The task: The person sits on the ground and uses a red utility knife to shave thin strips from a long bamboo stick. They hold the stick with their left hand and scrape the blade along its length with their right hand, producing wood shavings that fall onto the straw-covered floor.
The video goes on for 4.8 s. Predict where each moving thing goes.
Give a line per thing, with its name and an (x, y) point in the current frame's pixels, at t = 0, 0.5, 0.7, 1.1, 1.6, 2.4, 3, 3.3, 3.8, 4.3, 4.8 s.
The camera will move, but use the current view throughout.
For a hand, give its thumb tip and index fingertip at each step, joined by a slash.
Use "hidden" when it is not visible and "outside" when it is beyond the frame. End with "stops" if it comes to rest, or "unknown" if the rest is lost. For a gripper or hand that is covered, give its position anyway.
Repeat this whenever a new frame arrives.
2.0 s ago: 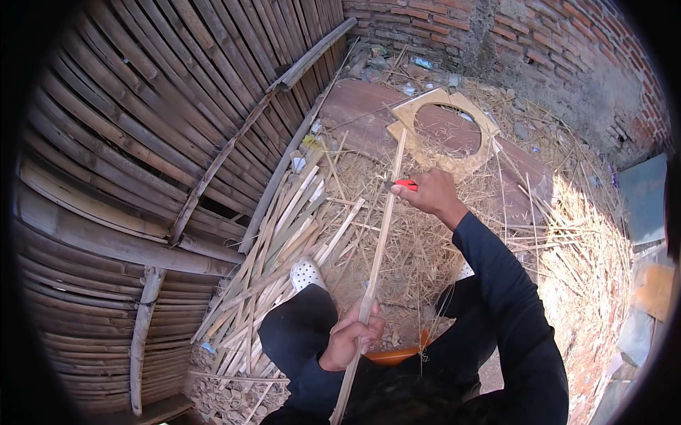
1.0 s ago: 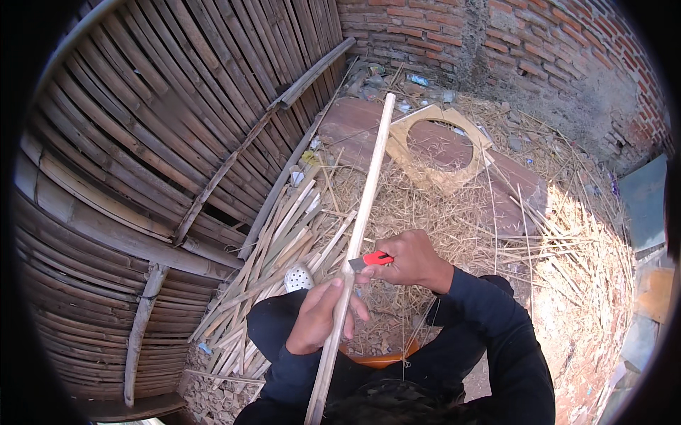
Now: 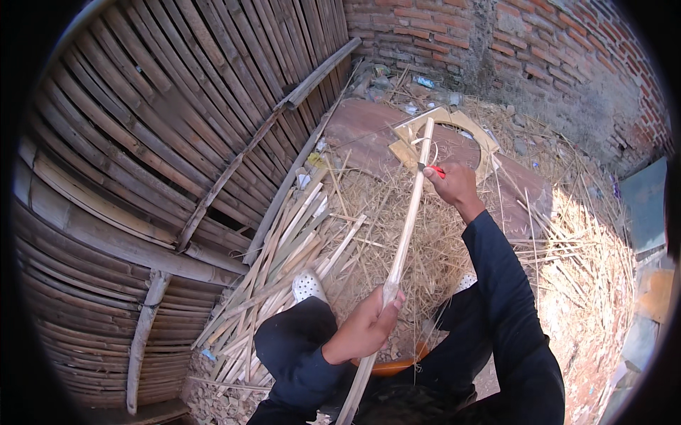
long bamboo stick: (396, 274) (407, 285) (355, 264) (369, 258) (371, 266) (407, 280) (381, 265) (376, 268) (397, 277) (383, 272) (395, 272)
red utility knife: (436, 171) (493, 169) (446, 192) (390, 247) (399, 207) (490, 174) (404, 229) (394, 251) (436, 172) (452, 177) (431, 184)
left hand: (400, 301)/(402, 303) (390, 326)/(398, 323) (361, 289)/(371, 287) (375, 286)/(382, 281) (378, 293)/(384, 287) (394, 330)/(403, 322) (384, 300)/(389, 284) (379, 302)/(384, 288) (389, 325)/(395, 312) (381, 312)/(392, 300) (387, 329)/(396, 312)
right hand: (422, 169)/(440, 179) (482, 161)/(488, 186) (429, 190)/(450, 209) (378, 262)/(407, 248) (385, 217)/(408, 212) (480, 166)/(490, 190) (388, 243)/(414, 239) (380, 265)/(408, 254) (428, 169)/(445, 183) (438, 176)/(453, 198) (425, 179)/(442, 189)

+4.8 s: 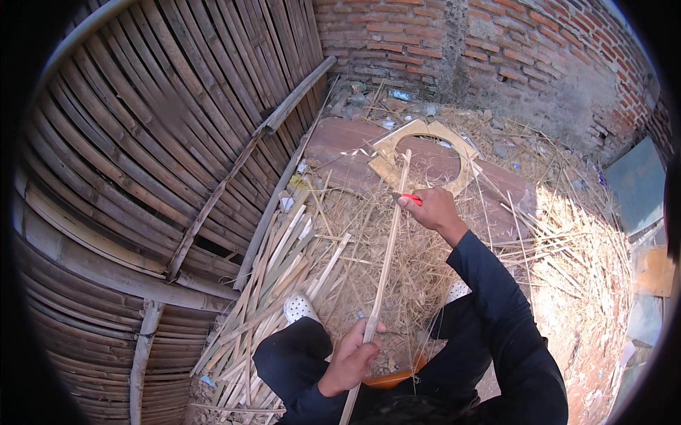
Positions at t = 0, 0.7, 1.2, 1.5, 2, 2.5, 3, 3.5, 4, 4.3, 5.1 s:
long bamboo stick: (381, 289) (365, 291) (359, 283) (361, 280) (353, 285) (391, 298) (345, 290) (351, 291) (348, 293) (359, 298) (346, 285)
red utility knife: (411, 199) (430, 189) (382, 251) (381, 252) (379, 249) (428, 175) (404, 236) (377, 255) (371, 253) (387, 214) (382, 282)
left hand: (377, 345)/(386, 328) (362, 337)/(373, 320) (363, 299)/(373, 303) (363, 298)/(372, 304) (357, 305)/(360, 321) (390, 337)/(392, 349) (352, 315)/(360, 315) (359, 312)/(364, 317) (358, 318)/(364, 317) (367, 327)/(372, 329) (356, 315)/(360, 314)
right hand: (404, 195)/(423, 203) (415, 189)/(433, 209) (369, 271)/(390, 260) (368, 267)/(392, 258) (367, 266)/(391, 249) (420, 175)/(436, 184) (393, 245)/(416, 247) (365, 268)/(392, 258) (361, 261)/(389, 249) (378, 221)/(399, 216) (372, 287)/(399, 275)

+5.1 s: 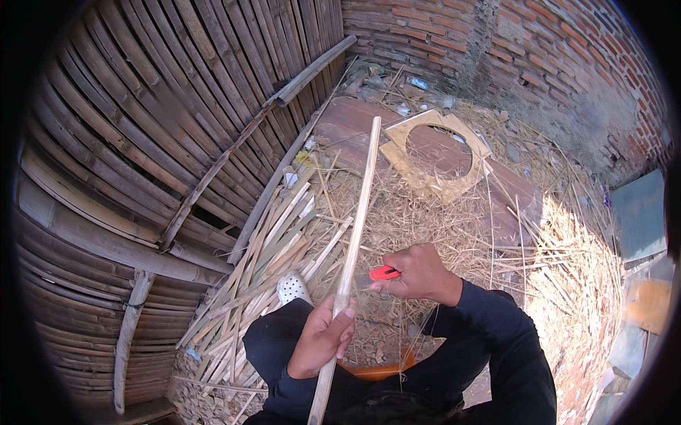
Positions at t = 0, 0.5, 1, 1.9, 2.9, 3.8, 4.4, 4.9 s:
long bamboo stick: (347, 274) (352, 276) (371, 285) (348, 273) (372, 280) (356, 276) (368, 287) (367, 284)
red utility knife: (383, 274) (369, 279) (413, 189) (376, 255) (409, 208) (389, 256) (408, 208) (408, 204)
left hand: (355, 307)/(358, 306) (359, 312)/(360, 314) (372, 328)/(373, 327) (355, 316)/(356, 311) (370, 334)/(370, 333) (359, 320)/(361, 310) (367, 325)/(368, 318) (364, 332)/(365, 323)
right hand: (373, 279)/(401, 268) (359, 281)/(386, 270) (403, 187)/(423, 198) (363, 273)/(391, 261) (401, 204)/(422, 206) (373, 272)/(404, 264) (387, 220)/(414, 224) (394, 209)/(417, 213)

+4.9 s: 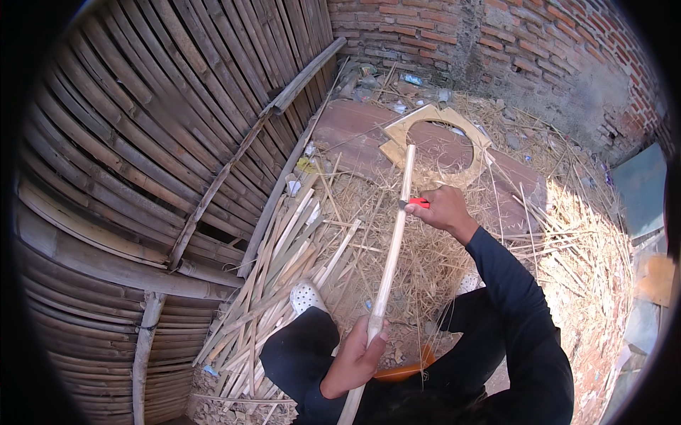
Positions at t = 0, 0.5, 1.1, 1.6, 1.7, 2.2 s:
long bamboo stick: (385, 287) (412, 291) (372, 285) (366, 290) stops
red utility knife: (418, 203) (491, 165) (403, 250) (388, 260) (387, 257) (395, 227)
left hand: (386, 335)/(385, 327) (404, 349)/(406, 334) (378, 328)/(376, 312) (374, 328)/(373, 314) (373, 329)/(372, 315) (376, 337)/(375, 323)
right hand: (406, 209)/(428, 211) (478, 159)/(486, 184) (392, 266)/(418, 252) (377, 278)/(404, 260) (376, 274)/(404, 255) (383, 238)/(409, 226)

